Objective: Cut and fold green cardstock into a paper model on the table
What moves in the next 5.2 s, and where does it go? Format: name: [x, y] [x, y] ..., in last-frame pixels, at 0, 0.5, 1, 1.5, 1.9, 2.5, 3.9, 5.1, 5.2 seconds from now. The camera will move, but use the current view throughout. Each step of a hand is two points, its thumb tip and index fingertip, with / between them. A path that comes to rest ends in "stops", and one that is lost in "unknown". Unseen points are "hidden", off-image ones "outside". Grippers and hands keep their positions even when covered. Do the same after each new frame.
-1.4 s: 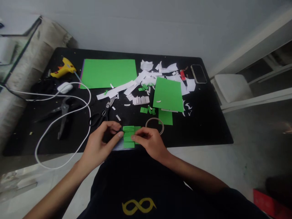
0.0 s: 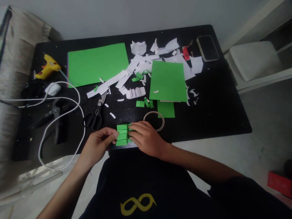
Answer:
left hand: [122, 133]/[118, 136] [121, 132]/[120, 134] [122, 132]/[120, 134] [122, 133]/[120, 134] [122, 133]/[120, 134] [122, 133]/[120, 134] [123, 133]/[121, 134] [123, 130]/[126, 124] [123, 129]/[126, 124]

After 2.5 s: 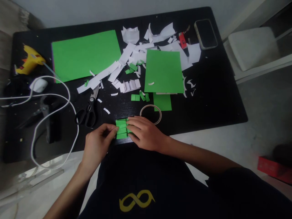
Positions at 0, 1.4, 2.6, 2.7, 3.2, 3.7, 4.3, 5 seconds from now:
green folded cardstock strip with tabs: [121, 129] [121, 129] [121, 129] [121, 129] [121, 130] [118, 130] [115, 133] [82, 149]
green folded cardstock base piece: [129, 129] [130, 124] [130, 125] [130, 124] [129, 124] [125, 128] [124, 130] [101, 141]
left hand: [118, 128]/[117, 130] [119, 128]/[117, 130] [118, 126]/[121, 119] [119, 125]/[122, 119] [119, 125]/[120, 121] [120, 133]/[124, 124] [118, 132]/[115, 121] [109, 139]/[111, 138]
right hand: [129, 133]/[125, 131] [129, 132]/[127, 133] [125, 136]/[126, 133] [126, 136]/[126, 133] [125, 136]/[127, 134] [125, 135]/[123, 130] [126, 130]/[122, 122] [116, 138]/[116, 134]

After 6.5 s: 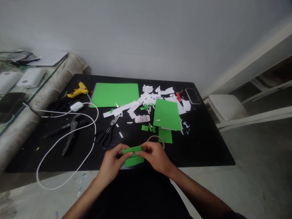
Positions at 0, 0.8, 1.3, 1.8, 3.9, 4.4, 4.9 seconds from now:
green folded cardstock strip with tabs: [132, 151] [128, 145] stops
green folded cardstock base piece: [134, 161] [130, 153] stops
thin tape roll: [156, 144] [149, 145] [141, 147] [140, 146] [143, 143] [142, 145] [143, 147]
black-handled scissors: [108, 131] [109, 130] [106, 131] [108, 134] [112, 150] [115, 150] [113, 145]
left hand: [133, 151]/[131, 151] [106, 138]/[101, 136] [105, 139]/[99, 139] [110, 147]/[104, 144] [101, 159]/[104, 155] [103, 158]/[103, 156] [103, 153]/[103, 154]
right hand: [133, 151]/[136, 152] [149, 148]/[144, 132] [144, 151]/[138, 133] [139, 153]/[136, 132] [140, 145]/[136, 131] [139, 144]/[135, 129] [139, 150]/[134, 136]

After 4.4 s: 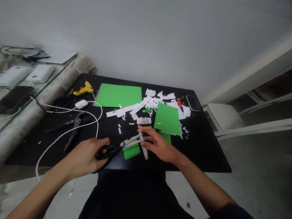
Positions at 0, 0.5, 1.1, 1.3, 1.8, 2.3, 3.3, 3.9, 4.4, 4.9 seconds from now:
thin tape roll: [143, 145] [144, 147] [142, 157] [140, 161] [149, 147] [147, 140] hidden hidden hidden hidden
black-handled scissors: [117, 148] [115, 144] [112, 134] [130, 126] stops
white folded paper strip: [144, 120] [144, 120] [144, 120] [144, 120] [144, 120] [141, 121] [139, 136] [141, 141] stops
short piece of white tape: hidden hidden hidden hidden [132, 139] [114, 134] hidden hidden hidden hidden
left hand: [104, 155]/[104, 154] [104, 151]/[104, 152] [111, 139]/[110, 137] [131, 137]/[131, 134] [131, 141]/[130, 147] [114, 138]/[115, 141] [134, 131]/[127, 124] [131, 133]/[128, 129] [133, 138]/[133, 141] [133, 139]/[132, 142]
right hand: [141, 143]/[138, 129] [141, 150]/[137, 136] [143, 151]/[140, 130] [140, 156]/[135, 134] [142, 152]/[142, 127] [142, 126]/[137, 121] [135, 134]/[133, 133] [136, 136]/[136, 137] stops

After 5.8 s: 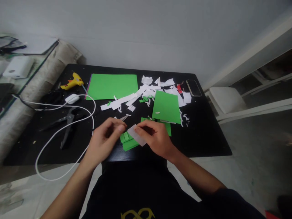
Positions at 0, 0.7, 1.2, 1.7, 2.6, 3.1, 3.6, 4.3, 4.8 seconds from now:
thin tape roll: hidden [144, 133] [148, 127] [145, 132] [143, 134] [142, 134] [141, 134] [143, 139] [136, 145]
black-handled scissors: [122, 120] [110, 127] [107, 128] [109, 131] [113, 140] [106, 133] [112, 141] [102, 125] [99, 116]
white folded paper strip: [137, 135] [129, 120] stops
left hand: [125, 125]/[125, 127] [109, 129]/[109, 127] [102, 134]/[99, 135] unknown
right hand: [134, 129]/[134, 131] [144, 139]/[138, 125] [146, 135]/[143, 114] [144, 144]/[142, 120] [141, 146]/[137, 123] [141, 143]/[136, 125] [139, 142]/[135, 125] [142, 147]/[141, 122] [137, 156]/[133, 125]

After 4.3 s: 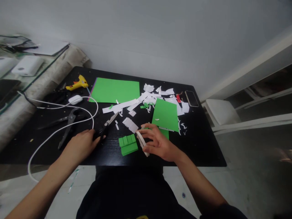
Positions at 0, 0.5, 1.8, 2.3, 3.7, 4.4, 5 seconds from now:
thin tape roll: [143, 144] [136, 150] [143, 140] [143, 140] hidden hidden hidden
black-handled scissors: [104, 127] [106, 119] stops
white folded paper strip: [130, 125] [130, 125] [129, 122] [134, 131] [137, 137] stops
short piece of white tape: hidden hidden [110, 127] [116, 121] hidden hidden hidden
left hand: [103, 135]/[95, 141] [121, 131]/[121, 130] [118, 134]/[111, 131] [128, 132]/[117, 126] [129, 135]/[129, 138] [130, 133]/[132, 133] [133, 135]/[133, 135]
right hand: [142, 152]/[141, 127] [136, 160]/[134, 130] [131, 121]/[134, 118] [133, 136]/[139, 129] [131, 134]/[131, 131] [136, 130]/[138, 129] [136, 130]/[138, 130]

